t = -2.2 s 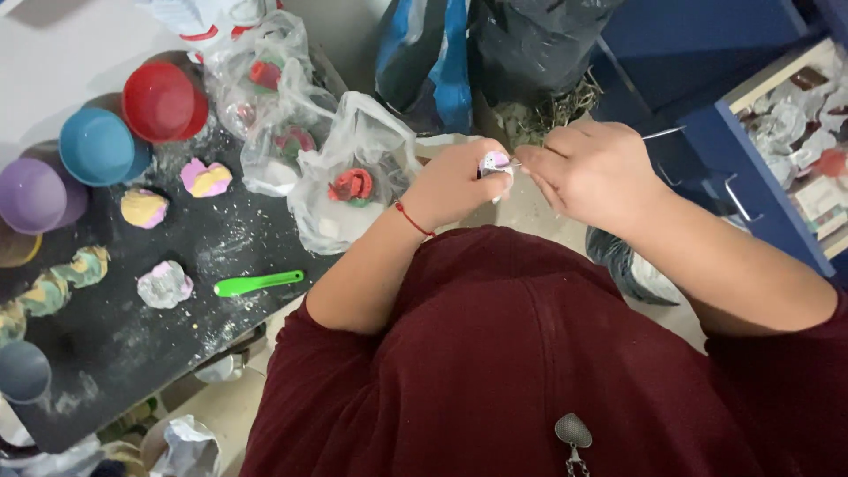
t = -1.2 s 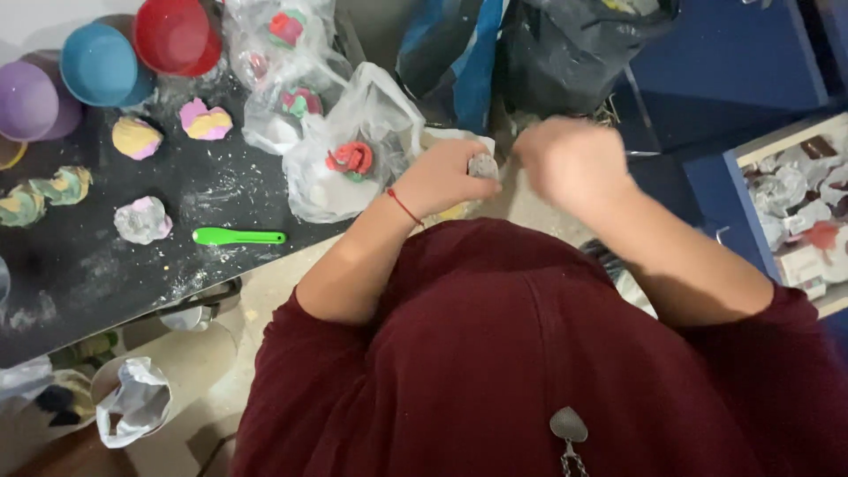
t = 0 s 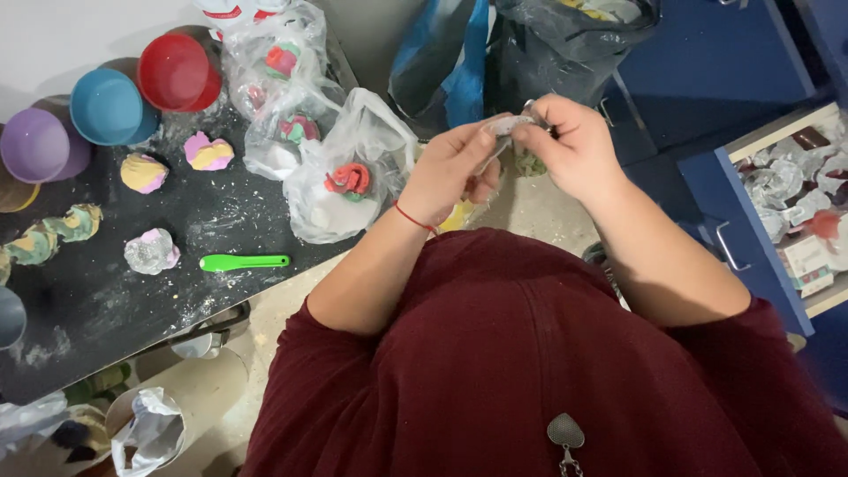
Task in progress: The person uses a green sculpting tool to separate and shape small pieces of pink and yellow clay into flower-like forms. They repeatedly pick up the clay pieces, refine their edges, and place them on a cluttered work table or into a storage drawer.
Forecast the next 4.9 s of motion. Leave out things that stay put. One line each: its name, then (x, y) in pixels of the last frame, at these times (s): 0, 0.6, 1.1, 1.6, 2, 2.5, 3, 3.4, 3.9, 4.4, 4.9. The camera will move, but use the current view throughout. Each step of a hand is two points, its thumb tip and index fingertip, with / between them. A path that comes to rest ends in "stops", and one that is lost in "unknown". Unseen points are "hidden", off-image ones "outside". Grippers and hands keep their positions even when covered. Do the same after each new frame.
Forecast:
thin metal sculpting tool: (541, 119) (522, 146) (545, 138) (527, 137) (586, 164) (643, 188) (552, 181) (485, 175) (492, 270) (406, 323) (245, 205)
small perforated metal dental tray: (507, 127) (503, 138) (506, 138) (495, 134) (639, 122) hidden hidden hidden hidden hidden hidden
metal dental tray with pink putty: (207, 151) (207, 151) (207, 151) (207, 151) (207, 151) (207, 151) (207, 151) (207, 151) (218, 165) (169, 263) (80, 261)
yellow dental cast: (212, 156) (212, 156) (212, 156) (212, 156) (212, 156) (212, 156) (212, 156) (212, 156) (216, 161) (180, 196) (136, 238)
left hand: (491, 131)/(506, 121) (495, 134)/(489, 159) (497, 163)/(500, 96) (486, 149)/(487, 125) (429, 127)/(436, 116) (485, 169)/(489, 160) (386, 222)/(393, 207) (225, 189)/(211, 169) (216, 186)/(211, 139) (142, 270)/(173, 239) (78, 281)/(64, 227)
right hand: (512, 128)/(527, 131) (500, 154)/(509, 157) (521, 112)/(526, 138) (505, 142)/(501, 143) (649, 136)/(641, 158) (624, 181)/(619, 201) (506, 192)/(542, 186) (485, 195)/(484, 175) (486, 291)/(496, 259) (405, 338)/(412, 316) (262, 215)/(256, 201)

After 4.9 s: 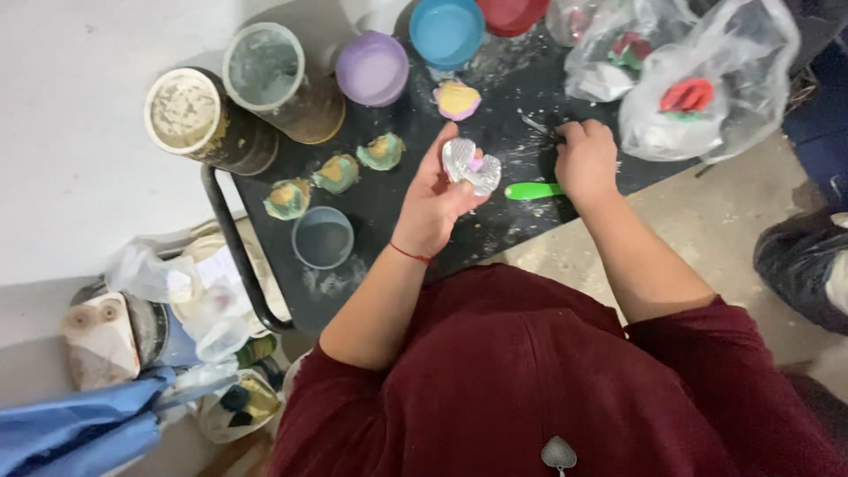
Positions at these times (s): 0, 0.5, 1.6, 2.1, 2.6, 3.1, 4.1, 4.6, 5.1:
thin metal sculpting tool: (554, 135) (567, 138) (567, 138) (567, 138) (567, 138) (567, 138) (573, 174) (572, 187) (569, 179)
metal dental tray with pink putty: (470, 166) (495, 176) (571, 177) (561, 169) (565, 159) (507, 155) (507, 153) (508, 163) (518, 168)
yellow dental cast: (512, 147) (496, 187) (569, 185) (581, 173) (580, 172) (494, 153) (502, 165) (501, 174) (511, 177)
left hand: (471, 184)/(452, 132) (481, 168)/(495, 164) (575, 201)/(565, 160) (573, 196)/(564, 152) (552, 170)/(544, 138) (528, 175)/(506, 144) (522, 165)/(508, 135) (533, 172)/(516, 144) (542, 175)/(528, 152)
right hand: (561, 148)/(564, 131) (489, 203)/(500, 165) (577, 187)/(575, 162) (596, 167)/(579, 155) (582, 173)/(584, 147) (600, 137)/(599, 123) (584, 178)/(569, 160) (576, 192)/(565, 170) (587, 179)/(585, 181)

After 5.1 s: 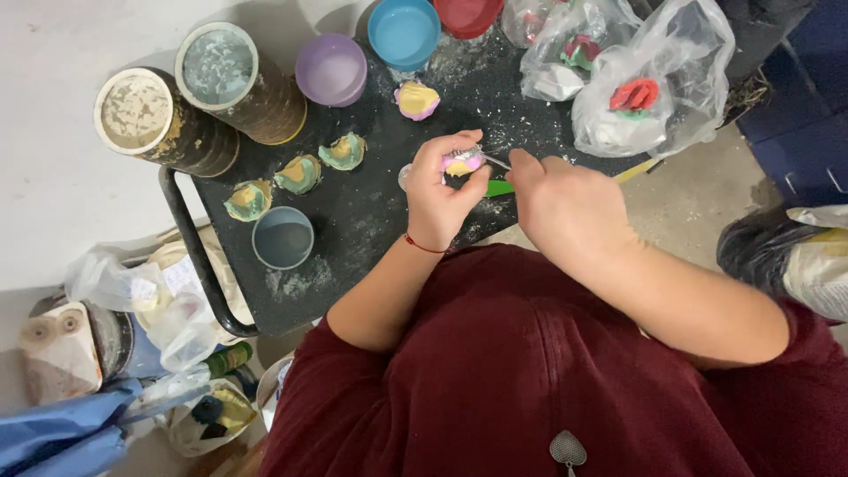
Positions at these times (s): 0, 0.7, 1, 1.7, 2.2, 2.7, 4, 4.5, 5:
thin metal sculpting tool: (514, 170) (501, 160) (501, 156) (530, 122) (527, 147) (536, 145) (536, 163) (537, 172) (533, 178)
metal dental tray with pink putty: (464, 159) (463, 163) (466, 163) (424, 138) (481, 143) (475, 142) (507, 188) (504, 197) (503, 200)
yellow dental cast: (457, 168) (457, 170) (458, 170) (414, 143) (475, 148) (453, 152) (486, 190) stops
left hand: (488, 166)/(471, 143) (485, 169)/(475, 151) (486, 174)/(478, 152) (450, 142)/(436, 126) (468, 147)/(459, 127) (484, 156)/(469, 126) (508, 205)/(512, 171) (501, 214)/(513, 177) (495, 217)/(512, 181)
right hand: (528, 168)/(526, 170) (532, 155)/(544, 179) (537, 155)/(542, 169) (567, 147)/(574, 151) (493, 164)/(501, 143) (537, 151)/(537, 138) (545, 167)/(576, 164) (549, 173)/(572, 170) (539, 178)/(544, 180)

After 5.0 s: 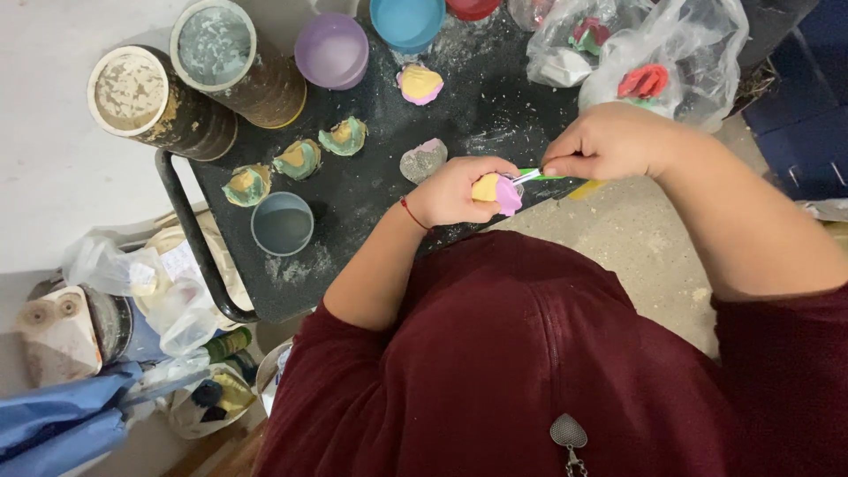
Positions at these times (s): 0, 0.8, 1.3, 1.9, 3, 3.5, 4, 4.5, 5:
thin metal sculpting tool: (539, 174) (535, 134) (533, 115) stops
metal dental tray with pink putty: (506, 193) (489, 151) (501, 161) (507, 168) (477, 137) (505, 148) stops
yellow dental cast: (486, 188) (459, 145) (479, 157) (480, 163) (450, 139) (483, 154) (515, 158) (584, 142) (632, 164)
pink putty scrap: hidden hidden hidden hidden hidden (546, 121) (612, 162) (665, 223) (688, 180)
left hand: (498, 211)/(516, 174) (478, 161)/(466, 119) (490, 163)/(488, 135) (490, 170)/(483, 144) (466, 156)/(443, 118) (481, 163)/(483, 126) (499, 154)/(519, 118) (575, 150)/(590, 107) (630, 164)/(632, 133)
right hand: (544, 172)/(549, 173) (519, 120)/(490, 115) (516, 149)/(495, 133) (511, 139)/(495, 146) (494, 144)/(492, 97) (552, 110)/(540, 107) (629, 143)/(612, 140) (674, 208)/(661, 198) (699, 173)/(693, 176)

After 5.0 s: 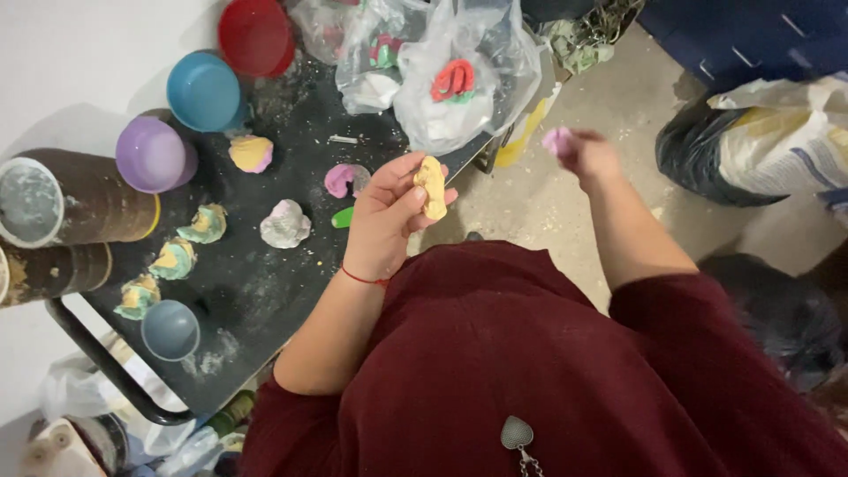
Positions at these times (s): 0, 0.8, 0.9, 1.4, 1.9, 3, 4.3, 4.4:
yellow dental cast: (431, 187) (568, 269) (582, 295) outside outside outside hidden hidden
left hand: (424, 191)/(423, 156) (544, 257)/(568, 242) (549, 298)/(579, 269) (659, 476)/(692, 452) outside outside outside outside
right hand: (563, 132)/(564, 134) (593, 282)/(597, 253) (599, 316)/(615, 286) outside outside outside outside outside

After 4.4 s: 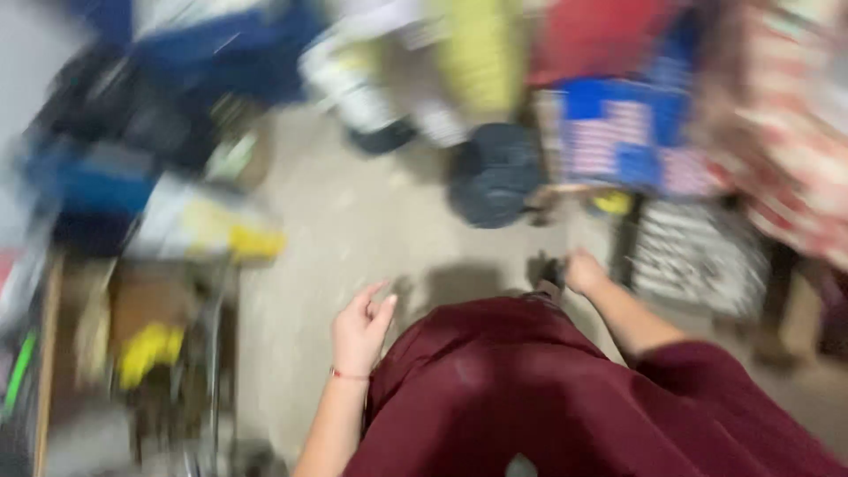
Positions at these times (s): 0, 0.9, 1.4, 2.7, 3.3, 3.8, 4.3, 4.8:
metal dental tray with pink putty: outside outside (6, 367) outside outside outside outside outside
left hand: (393, 300)/(385, 286) (163, 428)/(156, 424) (48, 443)/(45, 440) outside outside outside outside outside
right hand: (565, 267)/(565, 270) (240, 260)/(246, 259) (26, 349)/(48, 335) outside outside outside outside outside

